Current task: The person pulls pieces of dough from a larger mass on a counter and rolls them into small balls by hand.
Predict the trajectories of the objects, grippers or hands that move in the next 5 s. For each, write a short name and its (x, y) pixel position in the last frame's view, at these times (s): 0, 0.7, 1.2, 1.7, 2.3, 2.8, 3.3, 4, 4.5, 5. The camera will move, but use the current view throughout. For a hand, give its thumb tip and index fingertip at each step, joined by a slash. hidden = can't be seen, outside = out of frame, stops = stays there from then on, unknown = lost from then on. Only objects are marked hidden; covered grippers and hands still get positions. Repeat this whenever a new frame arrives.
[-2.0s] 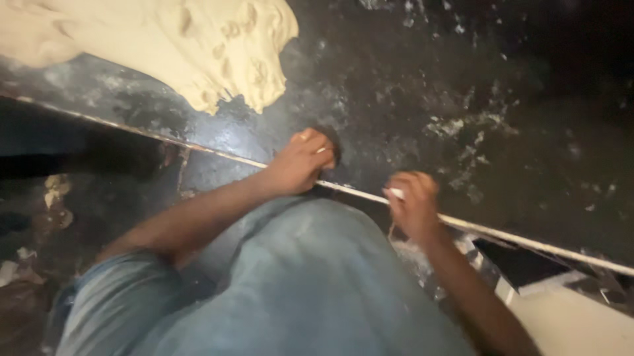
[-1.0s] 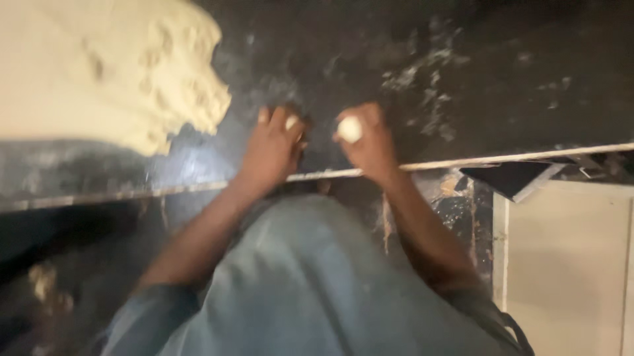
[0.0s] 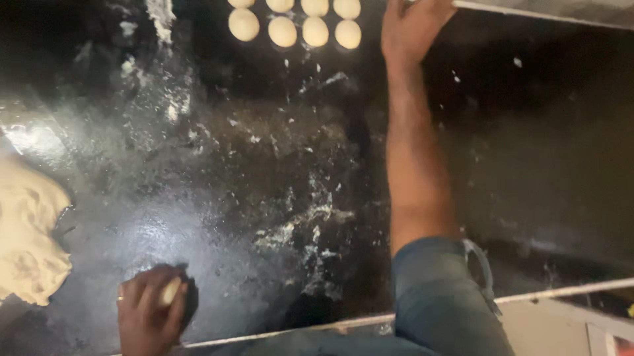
small dough ball: (167, 292) (286, 193) (407, 10) (407, 10) (407, 10) (407, 10) hidden hidden hidden hidden
small dough ball: hidden hidden hidden hidden hidden (230, 329) (288, 276) (291, 266) (272, 289) (278, 267)
small dough ball: hidden hidden hidden hidden hidden hidden hidden (47, 320) (134, 287) (139, 315)
left hand: (184, 286)/(175, 272) (250, 244)/(239, 190) (169, 279)/(155, 265) (179, 259)/(189, 252) outside (9, 318)/(9, 295) outside outside (164, 284)/(149, 270) (167, 290)/(152, 277)

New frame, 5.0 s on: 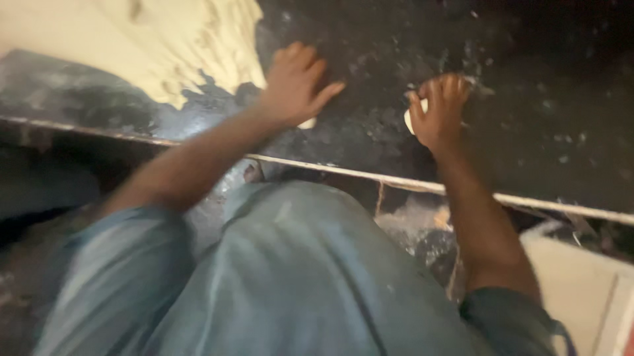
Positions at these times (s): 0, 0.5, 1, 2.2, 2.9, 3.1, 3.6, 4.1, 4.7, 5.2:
small dough ball: (418, 117) (412, 96) (407, 90) (388, 116) (362, 138) (387, 165) (375, 95) (372, 116) (387, 158) (396, 152)
small dough ball: (302, 114) hidden hidden (307, 110) (305, 96) (305, 96) (305, 96) (310, 115) (289, 123) (284, 119)
left hand: (337, 93)/(322, 80) (338, 83)/(326, 63) (346, 88)/(332, 75) (334, 113)/(329, 101) (348, 129)/(347, 128) (268, 62)/(267, 42) (188, 31)/(167, 13) (325, 128)/(322, 119) (299, 130)/(305, 119) (302, 129)/(302, 115)
right hand: (408, 99)/(422, 95) (400, 77)/(416, 75) (389, 84)/(406, 79) (369, 112)/(384, 100) (352, 145)/(360, 129) (380, 165)/(381, 150) (355, 93)/(369, 96) (353, 113)/(367, 111) (370, 149)/(376, 142) (384, 143)/(395, 130)

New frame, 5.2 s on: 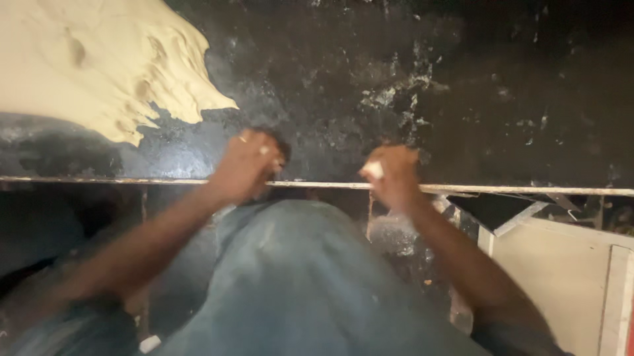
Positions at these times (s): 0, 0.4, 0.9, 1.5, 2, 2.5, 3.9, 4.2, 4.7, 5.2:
small dough ball: (376, 170) (359, 138) (323, 177) (367, 137) (343, 161) (351, 172) (380, 131) (373, 127) stops
small dough ball: (262, 154) (287, 136) (291, 176) (273, 147) (279, 152) (279, 157) (278, 131) (259, 161) (213, 196) (249, 147)
left hand: (280, 162)/(279, 148) (304, 145)/(297, 130) (313, 173)/(325, 147) (292, 147)/(282, 139) (297, 156)/(296, 146) (290, 164)/(297, 158) (295, 140)/(291, 128) (272, 153)/(269, 126) (218, 189)/(223, 188) (267, 148)/(253, 138)
right hand: (363, 162)/(372, 149) (342, 137)/(356, 126) (304, 183)/(303, 166) (361, 145)/(364, 130) (327, 153)/(343, 147) (334, 170)/(344, 158) (394, 122)/(392, 120) (363, 139)/(368, 131) (247, 199)/(237, 193) (270, 97)/(279, 92)

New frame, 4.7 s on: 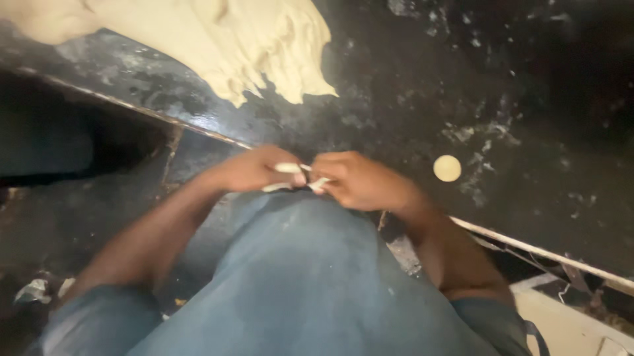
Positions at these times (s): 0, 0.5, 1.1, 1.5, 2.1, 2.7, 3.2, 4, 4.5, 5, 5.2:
small dough ball: (447, 168) (447, 168) (446, 159) (426, 173) (405, 179) (427, 170) (420, 183) (419, 172) (420, 149) (605, 14) outside
small dough ball: (289, 175) (343, 145) (351, 100) (310, 133) (348, 128) stops
left hand: (294, 170)/(294, 171) (356, 149)/(346, 137) (370, 125)/(357, 107) (325, 146)/(324, 134) (395, 169)/(393, 171) (291, 58)/(280, 36) (271, 60)/(265, 56) (331, 98)/(324, 101) (329, 93)/(321, 96) (341, 100)/(336, 97) (353, 98)/(348, 89)
right hand: (322, 187)/(316, 179) (363, 107)/(371, 105) (442, 139)/(456, 139) (405, 173)/(419, 162) (390, 182)/(405, 159) (408, 167)/(431, 153) (405, 182)/(419, 171) (450, 164)/(447, 155) (430, 152)/(437, 124) (624, 15)/outside (633, 22)/(632, 25)

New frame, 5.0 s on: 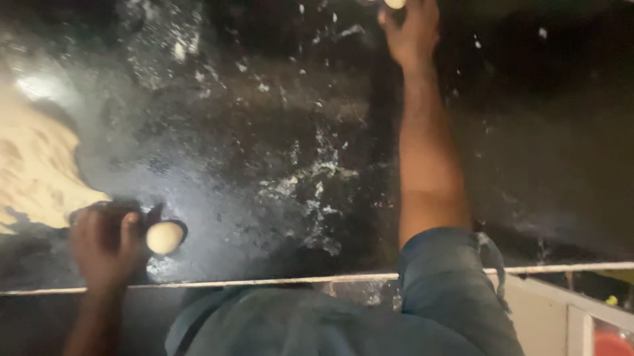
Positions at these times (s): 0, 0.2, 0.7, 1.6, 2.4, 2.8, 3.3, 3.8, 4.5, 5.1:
small dough ball: (395, 2) outside outside outside outside outside hidden hidden hidden hidden
small dough ball: (164, 237) (164, 237) (243, 209) outside outside outside hidden hidden hidden hidden
small dough ball: hidden hidden hidden hidden hidden (161, 262) (295, 208) (260, 233) (271, 201) (260, 245)
small dough ball: hidden hidden hidden hidden hidden hidden hidden (123, 268) (157, 245) (189, 253)
left hand: (135, 220)/(129, 219) (145, 214)/(136, 207) (240, 223)/(233, 190) (174, 199)/(164, 195) outside (71, 247)/(73, 227) (20, 250)/outside (119, 245)/(125, 245) (185, 255)/(167, 245) (216, 249)/(209, 242)
right hand: (397, 8)/(407, 4) (396, 21)/(396, 25) (254, 231)/(243, 195) (349, 90)/(350, 87) (44, 255)/(10, 221) (153, 264)/(144, 249) (327, 224)/(313, 199) (304, 222)/(286, 215) (273, 228)/(281, 209) (236, 240)/(250, 231)

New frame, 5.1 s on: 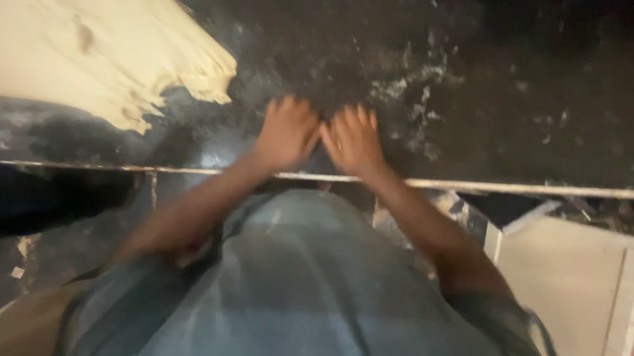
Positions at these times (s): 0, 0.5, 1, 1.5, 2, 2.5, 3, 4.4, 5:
small dough ball: (350, 138) (356, 131) (357, 126) (356, 123) (346, 136) (358, 140) (355, 145) (373, 123) (42, 58)
small dough ball: (291, 131) (293, 128) (296, 127) (301, 122) (288, 129) (302, 128) (290, 135) (285, 122) (113, 184)
left hand: (316, 130)/(309, 123) (320, 121)/(311, 115) (322, 126)/(313, 118) (319, 124)/(315, 114) (308, 129)/(304, 120) (316, 139)/(315, 131) (307, 145)/(307, 136) (300, 147)/(302, 126) (129, 176)/(118, 166)
right hand: (328, 131)/(341, 125) (337, 130)/(348, 127) (337, 122)/(349, 118) (341, 125)/(350, 121) (331, 135)/(342, 129) (342, 141)/(352, 134) (344, 144)/(353, 137) (359, 132)/(373, 110) (55, 78)/(5, 34)

